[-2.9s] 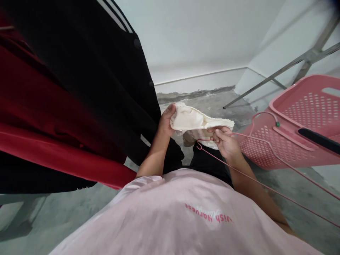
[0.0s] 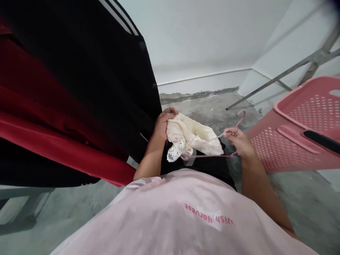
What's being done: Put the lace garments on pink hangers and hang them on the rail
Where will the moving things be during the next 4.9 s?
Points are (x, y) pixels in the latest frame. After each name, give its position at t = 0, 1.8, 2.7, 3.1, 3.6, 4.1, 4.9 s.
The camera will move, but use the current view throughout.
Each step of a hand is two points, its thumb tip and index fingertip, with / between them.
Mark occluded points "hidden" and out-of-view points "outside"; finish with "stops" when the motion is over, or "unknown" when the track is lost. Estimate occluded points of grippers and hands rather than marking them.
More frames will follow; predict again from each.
cream lace top: (191, 137) (194, 140) (195, 146) (208, 146) (215, 149) (203, 124) (182, 140)
dark pink wire hanger: hidden hidden (225, 142) (233, 131) (232, 137) (192, 102) (174, 103)
left hand: (175, 117)/(174, 115) (171, 115)/(169, 116) (183, 122)/(184, 111) (185, 127)/(188, 121) (195, 144)/(194, 148) (171, 118)/(171, 119) (184, 123)/(183, 121)

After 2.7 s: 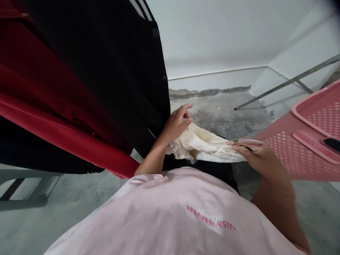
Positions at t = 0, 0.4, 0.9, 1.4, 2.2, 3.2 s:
cream lace top: (202, 145) (215, 146) (222, 149) (213, 123) (188, 138) (215, 124)
dark pink wire hanger: (234, 144) (244, 132) (242, 139) (203, 98) (183, 99) (203, 132)
left hand: (190, 119)/(193, 108) (192, 124)/(196, 119) (201, 143)/(200, 147) (179, 114)/(179, 116) (192, 121)/(191, 118) (191, 128)/(193, 133)
right hand: (235, 144)/(231, 145) (252, 134)/(248, 132) (241, 140)/(239, 139) (267, 133)/(281, 117) (228, 139)/(225, 131) (244, 133)/(259, 118)

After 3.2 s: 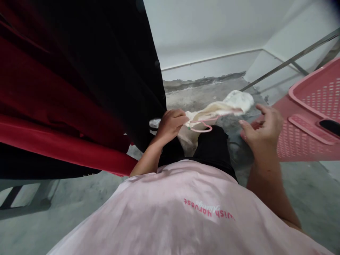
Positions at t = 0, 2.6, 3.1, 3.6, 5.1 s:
cream lace top: (210, 115) hidden outside outside (192, 49)

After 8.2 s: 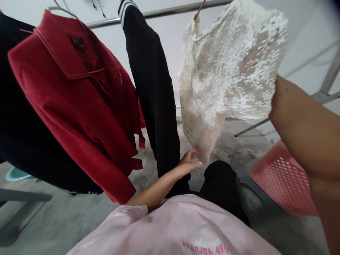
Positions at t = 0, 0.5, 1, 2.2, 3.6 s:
cream lace top: hidden (233, 77) (221, 79) stops
light pink wire hanger: outside outside outside hidden (219, 166)
left hand: (202, 164)/(197, 152) (206, 178)/(205, 175) (204, 181)/(200, 181) (207, 184)/(204, 183) (228, 179)/(228, 183)

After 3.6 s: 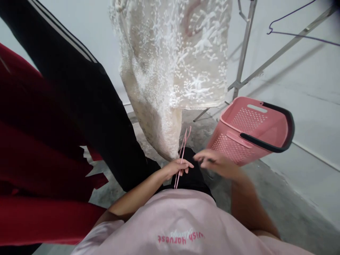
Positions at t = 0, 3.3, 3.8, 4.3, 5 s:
light pink wire hanger: (182, 157) hidden hidden (195, 149) (208, 128)
small white garment: hidden hidden (191, 150) (197, 175) (190, 162)

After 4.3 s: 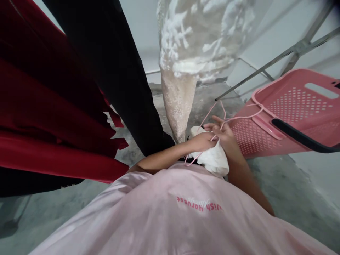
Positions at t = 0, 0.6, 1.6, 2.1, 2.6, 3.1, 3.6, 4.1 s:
light pink wire hanger: (218, 129) (248, 105) (259, 125) (256, 109) (225, 114) (251, 125) (241, 115) (271, 151)
small white garment: (212, 154) (209, 142) (215, 156) (207, 143) (184, 124) (202, 132) (206, 137) (214, 136)
left hand: (226, 143)/(223, 144) (186, 105)/(194, 119) (208, 137)/(210, 132) (204, 131)/(209, 132) (175, 108)/(183, 116) (197, 120)/(200, 121) (202, 133)/(199, 129) (205, 127)/(203, 124)
right hand: (213, 126)/(214, 119) (230, 128)/(229, 127) (248, 135)/(243, 138) (232, 134)/(227, 130) (235, 132)/(228, 129) (219, 131)/(229, 111) (224, 127)/(226, 124) (232, 129)/(234, 128)

